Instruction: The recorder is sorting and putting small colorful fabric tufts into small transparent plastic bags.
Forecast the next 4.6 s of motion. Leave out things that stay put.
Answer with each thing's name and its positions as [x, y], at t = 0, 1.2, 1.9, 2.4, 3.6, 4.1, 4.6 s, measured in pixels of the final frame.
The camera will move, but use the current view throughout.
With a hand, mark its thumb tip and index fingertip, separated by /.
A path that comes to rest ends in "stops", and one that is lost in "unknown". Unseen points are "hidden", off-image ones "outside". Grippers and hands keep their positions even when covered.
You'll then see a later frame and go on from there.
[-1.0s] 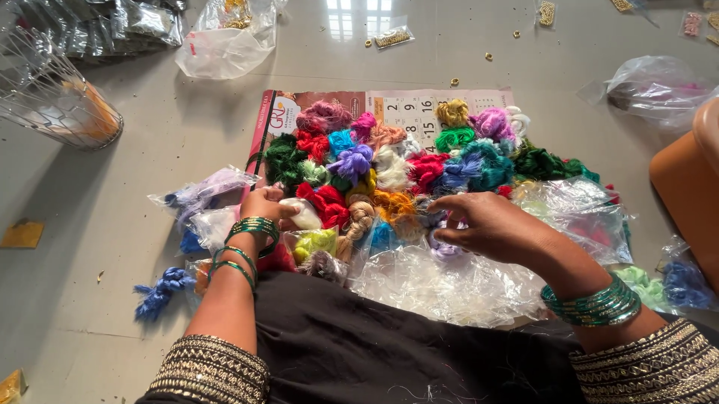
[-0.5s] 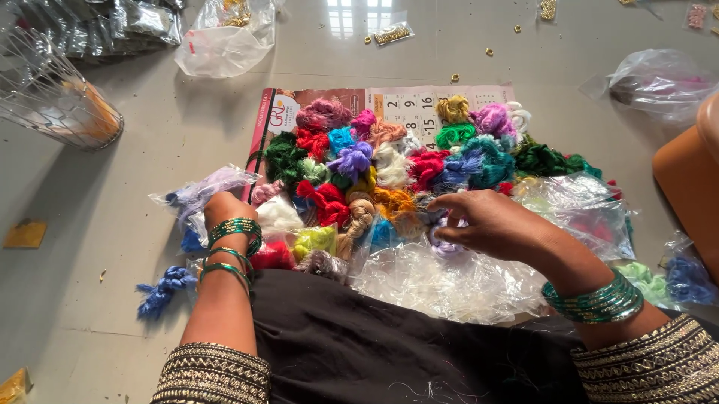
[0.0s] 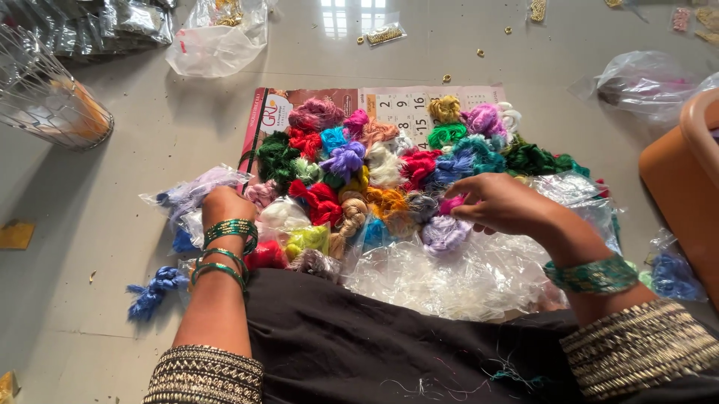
small transparent plastic bag: hidden [429, 197] [403, 202] [407, 197] [354, 198] [365, 202] [368, 207]
blue thread tuft: [453, 167] [453, 167] [453, 167] [453, 167] [453, 167] [426, 176] [447, 150]
left hand: [252, 207]/[241, 204] [429, 220]/[433, 213] [415, 207]/[410, 205] [407, 203]/[417, 200] [336, 199]/[344, 185] [352, 213]/[362, 204] [355, 208]/[363, 199]
right hand: [447, 210]/[446, 194] [468, 189]/[453, 163] [417, 202]/[421, 204] [409, 214]/[419, 222] [466, 185]/[459, 184] [435, 165]/[437, 163] [475, 147]/[456, 138]

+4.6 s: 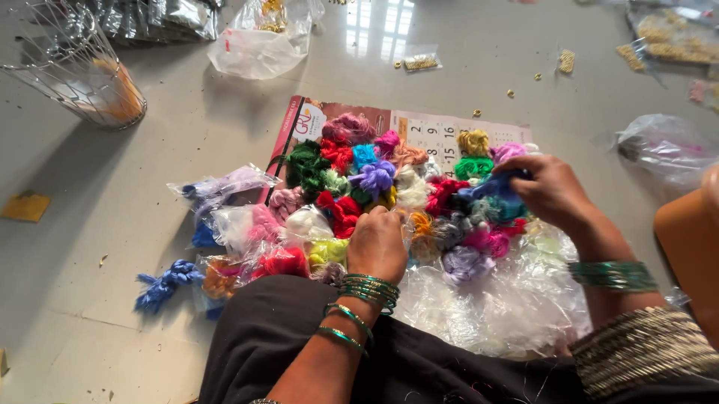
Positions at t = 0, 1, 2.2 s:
blue thread tuft: [494, 186] [483, 238] [514, 269]
left hand: [393, 229]/[401, 221] [452, 248]/[436, 243] [432, 239]/[427, 226]
right hand: [516, 185]/[497, 174] [442, 242]/[432, 219] [468, 268]/[441, 250]

